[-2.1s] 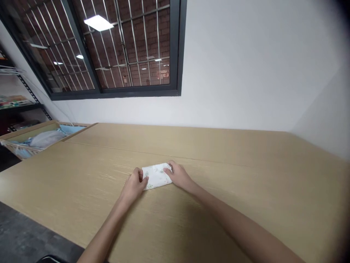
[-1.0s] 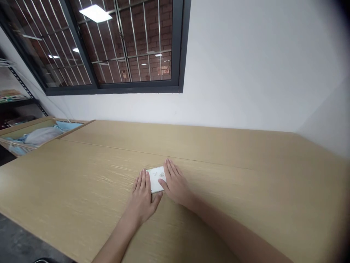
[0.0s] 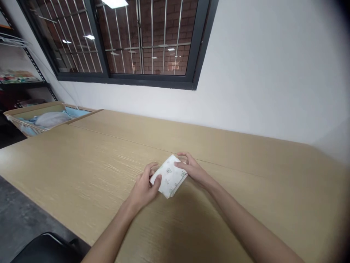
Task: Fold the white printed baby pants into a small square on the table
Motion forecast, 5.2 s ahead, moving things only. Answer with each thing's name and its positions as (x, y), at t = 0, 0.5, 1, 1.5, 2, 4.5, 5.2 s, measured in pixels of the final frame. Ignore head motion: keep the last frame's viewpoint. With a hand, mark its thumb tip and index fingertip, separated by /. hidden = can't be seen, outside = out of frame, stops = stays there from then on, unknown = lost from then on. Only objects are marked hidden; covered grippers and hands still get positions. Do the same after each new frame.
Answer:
white printed baby pants: (169, 176) (170, 180) (168, 174) (171, 179) (170, 179) (147, 245) (157, 205)
left hand: (159, 176)/(158, 165) (164, 184)/(165, 182) (173, 208)/(178, 200) (167, 185)/(169, 183) (162, 179)/(159, 182) (51, 215)/(59, 210) (139, 154)/(140, 156)
right hand: (175, 163)/(177, 156) (177, 160)/(177, 152) (165, 189)/(153, 184) (177, 168)/(175, 156) (174, 172)/(174, 166) (190, 195)/(182, 191) (179, 157)/(176, 157)

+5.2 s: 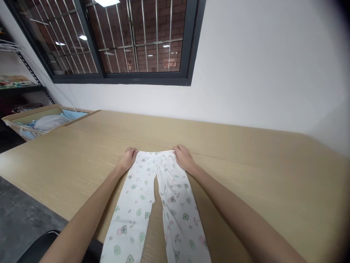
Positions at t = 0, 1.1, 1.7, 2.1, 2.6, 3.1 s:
white printed baby pants: (156, 197) (155, 185) (155, 181) stops

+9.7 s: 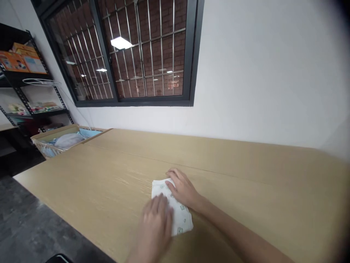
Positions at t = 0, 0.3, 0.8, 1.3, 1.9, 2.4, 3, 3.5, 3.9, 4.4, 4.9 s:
white printed baby pants: (172, 207) (168, 200) (170, 209) (169, 209) (165, 197) (166, 189) (164, 187) (164, 190) (167, 186) (166, 195) (167, 190)
right hand: (168, 181)/(164, 175) (154, 261)/(136, 238) (157, 203)/(149, 188) (160, 191)/(154, 178) (181, 207)/(175, 205) (173, 180)/(175, 181) (161, 198)/(158, 182) (169, 202)/(166, 179) (175, 192)/(167, 183) (169, 174)/(168, 168) (161, 218)/(149, 203)

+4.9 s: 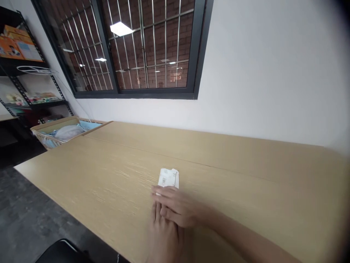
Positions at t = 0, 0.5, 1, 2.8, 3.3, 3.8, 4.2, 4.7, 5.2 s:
white printed baby pants: (168, 184) (167, 186) (169, 185) hidden hidden (157, 234) (178, 207) (171, 196) (172, 193)
left hand: (179, 219)/(176, 201) (182, 217)/(172, 199) (156, 187)/(152, 191) unknown
right hand: (162, 212)/(150, 197) (171, 180)/(165, 168) (177, 173)/(174, 164) unknown

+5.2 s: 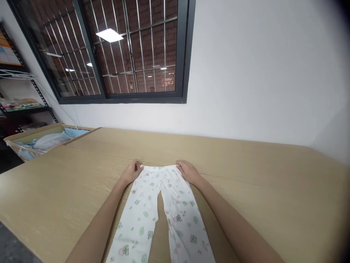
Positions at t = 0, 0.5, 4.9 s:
white printed baby pants: (161, 207) (160, 209) (145, 234)
right hand: (178, 165)/(176, 167) (179, 165)/(176, 164) (142, 192)/(138, 181)

